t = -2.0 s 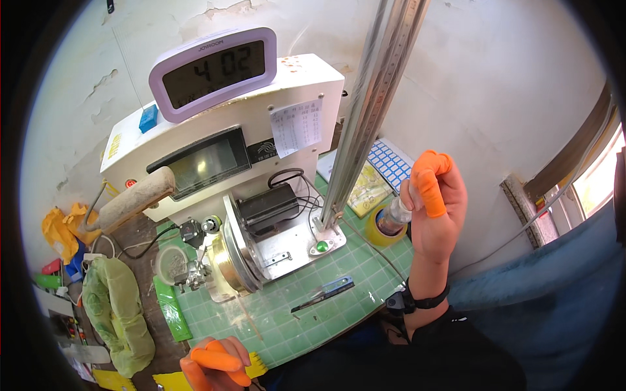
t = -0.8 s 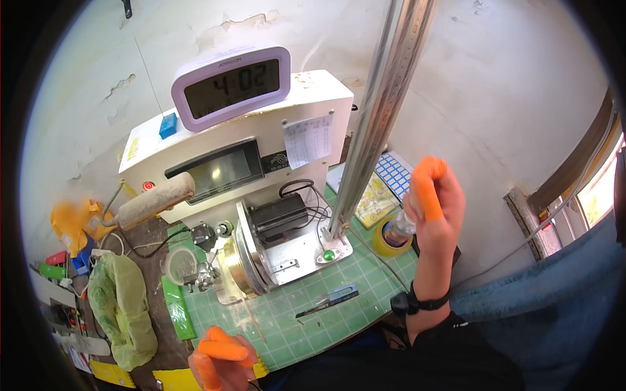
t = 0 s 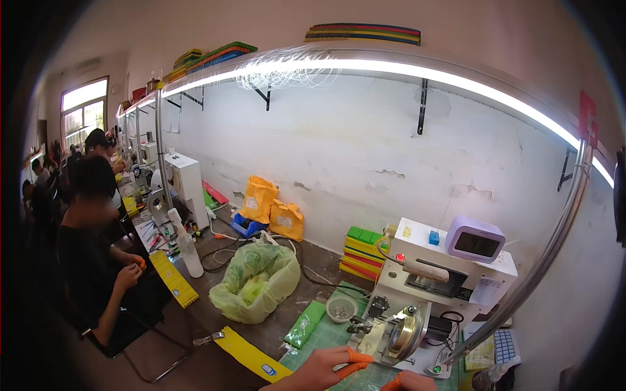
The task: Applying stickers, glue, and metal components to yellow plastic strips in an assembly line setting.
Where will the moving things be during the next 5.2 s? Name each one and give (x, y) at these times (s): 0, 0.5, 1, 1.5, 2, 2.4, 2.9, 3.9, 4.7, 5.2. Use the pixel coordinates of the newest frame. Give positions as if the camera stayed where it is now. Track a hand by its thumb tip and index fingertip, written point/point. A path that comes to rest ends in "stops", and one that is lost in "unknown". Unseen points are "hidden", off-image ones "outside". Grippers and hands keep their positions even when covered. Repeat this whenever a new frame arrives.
left hand: (367, 370)/(373, 366) (309, 373)/(312, 364) (372, 329)/(379, 321) (389, 329)/(392, 324) (334, 320)/(341, 314) (340, 316)/(344, 311) (337, 332)/(342, 326) (335, 319)/(343, 306) (345, 320)/(354, 310) (314, 322)/(330, 295)
right hand: outside/(389, 390) (405, 386)/(410, 381) (417, 341)/(416, 336) (412, 340)/(411, 334) (435, 345)/(439, 338) (440, 343)/(444, 337) (433, 352)/(438, 348) (474, 353)/(478, 350) (484, 360)/(485, 356) (359, 349)/(366, 338)

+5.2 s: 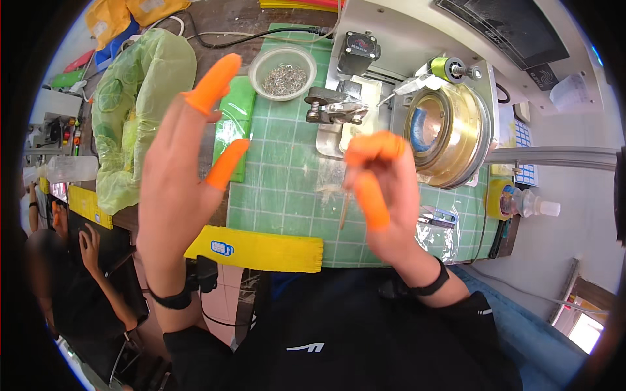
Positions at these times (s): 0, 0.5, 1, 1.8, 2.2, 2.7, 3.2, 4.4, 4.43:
wooden stick with white swab tip: (345, 207) (345, 207) (345, 207) (345, 207) (345, 207) hidden hidden (404, 159) (410, 162)
left hand: (231, 145)/(232, 72) (445, 56)/(419, 18) (358, 97)/(376, 93) (335, 246)/(282, 218) (369, 81)/(374, 71) (356, 229)/(367, 219) (341, 203)/(348, 195) (335, 218)/(337, 210) (336, 217)/(339, 210)
right hand: (347, 183)/(357, 148) (376, 118)/(376, 107) (374, 86)/(370, 72) (370, 98)/(368, 97) (370, 100)/(366, 87) (364, 209)/(361, 189) (368, 194)/(366, 178) (417, 225)/(410, 202) (419, 230)/(412, 206)

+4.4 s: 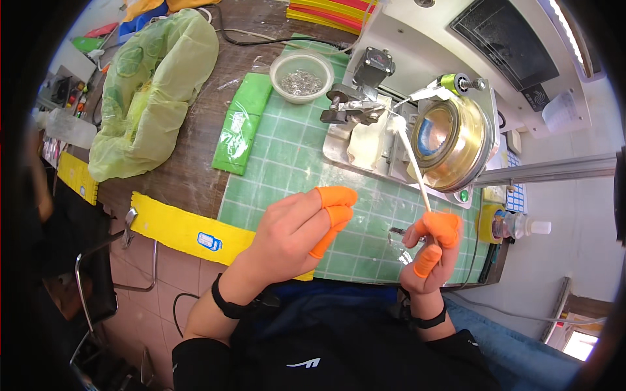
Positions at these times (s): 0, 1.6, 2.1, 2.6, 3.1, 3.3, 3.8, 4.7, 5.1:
wooden stick with white swab tip: (417, 170) (360, 198) stops
left hand: (338, 221)/(343, 211) (273, 70)/(287, 62) (255, 60)/(269, 52) (257, 64)/(268, 54) (291, 80)/(301, 64) (310, 79)/(321, 72) (310, 81)/(321, 76) (314, 82)/(324, 75) (331, 79)/(339, 76)
right hand: (421, 239)/(415, 215) (491, 367)/(501, 357) outside/(487, 388) (545, 346)/(558, 331) (540, 293)/(550, 284) (539, 295)/(546, 285) (546, 306)/(552, 294) (549, 309)/(555, 296) unknown

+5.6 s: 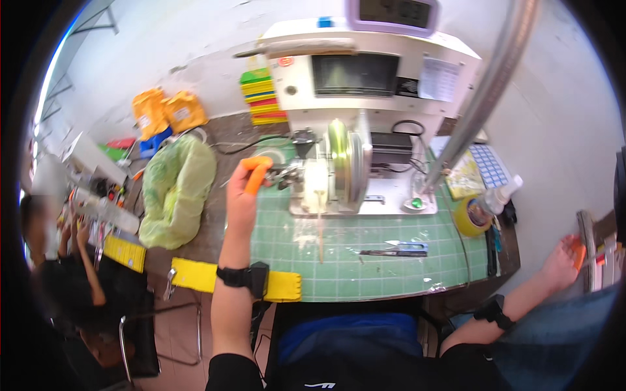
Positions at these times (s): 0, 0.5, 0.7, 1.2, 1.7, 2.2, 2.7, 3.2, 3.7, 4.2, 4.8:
left hand: (262, 169)/(267, 163) (253, 169)/(260, 162) (252, 167)/(259, 160) (254, 169)/(260, 160) (257, 166)/(264, 160) (264, 165)/(270, 159) (259, 168)/(264, 159) (247, 169)/(254, 160) stops
right hand: (581, 257)/(584, 240) (577, 245)/(579, 231) (577, 244)/(578, 229) (575, 243)/(578, 228) (582, 253)/(586, 238) (583, 245)/(586, 236) (579, 251)/(582, 236) (576, 242)/(579, 236) (574, 234)/(577, 226) (572, 226)/(575, 215) (570, 221)/(575, 208)

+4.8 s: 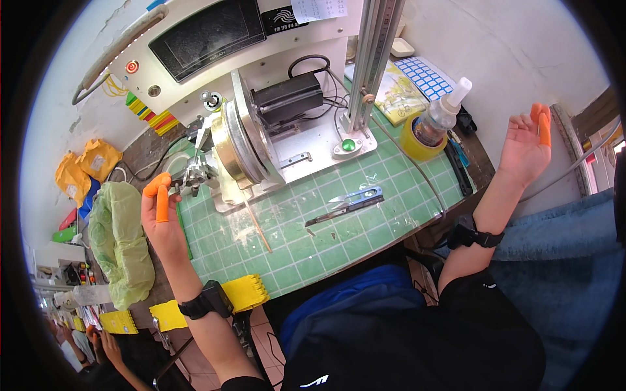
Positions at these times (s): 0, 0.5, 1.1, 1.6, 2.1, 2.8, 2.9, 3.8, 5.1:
blue thread snips: (358, 195) (358, 195) (358, 195) (361, 198) (242, 252) (228, 182) (226, 181) (323, 240) (352, 199)
left hand: (160, 193)/(161, 178) (161, 192)/(162, 176) (188, 180)/(186, 174) (196, 167)/(194, 165) (195, 169)/(192, 166) (187, 166)/(183, 164) (187, 167)/(183, 164) (139, 202)/(136, 195) (199, 195)/(188, 162)
right hand: (542, 122)/(543, 106) (514, 98)/(503, 85) (367, 197)/(365, 186) (370, 204)/(362, 192) (229, 252)/(243, 273) (239, 162)/(216, 189) (236, 163)/(216, 188) (324, 229)/(322, 250) (230, 224)/(215, 196)

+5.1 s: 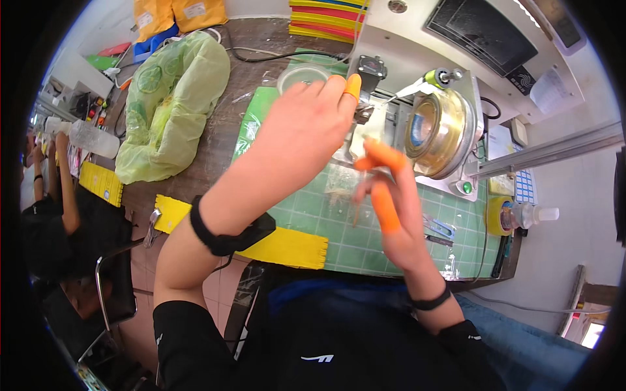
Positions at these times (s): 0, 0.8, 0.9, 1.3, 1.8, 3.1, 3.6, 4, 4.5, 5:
small white glue bottle with teal nozzle: (546, 214) (546, 214) (546, 214) (546, 214) (546, 214) (529, 147) (498, 116) (494, 114) (560, 203) (554, 217)
left hand: (336, 127)/(357, 90) (350, 132)/(372, 116) (353, 130)/(365, 119) (368, 113)/(373, 98) (359, 144)/(370, 136) (378, 137)/(378, 126) (381, 138)/(381, 127) (381, 138)/(380, 127) (368, 139)/(370, 127) (344, 122)/(345, 116)
right hand: (370, 187)/(368, 147) (382, 116)/(381, 115) (383, 117)/(380, 116) (385, 117)/(380, 114) (375, 159)/(362, 157) (584, 166)/(529, 102) (515, 105)/(502, 86) (507, 103)/(495, 85) (595, 214)/(569, 177) (556, 219)/(560, 209)

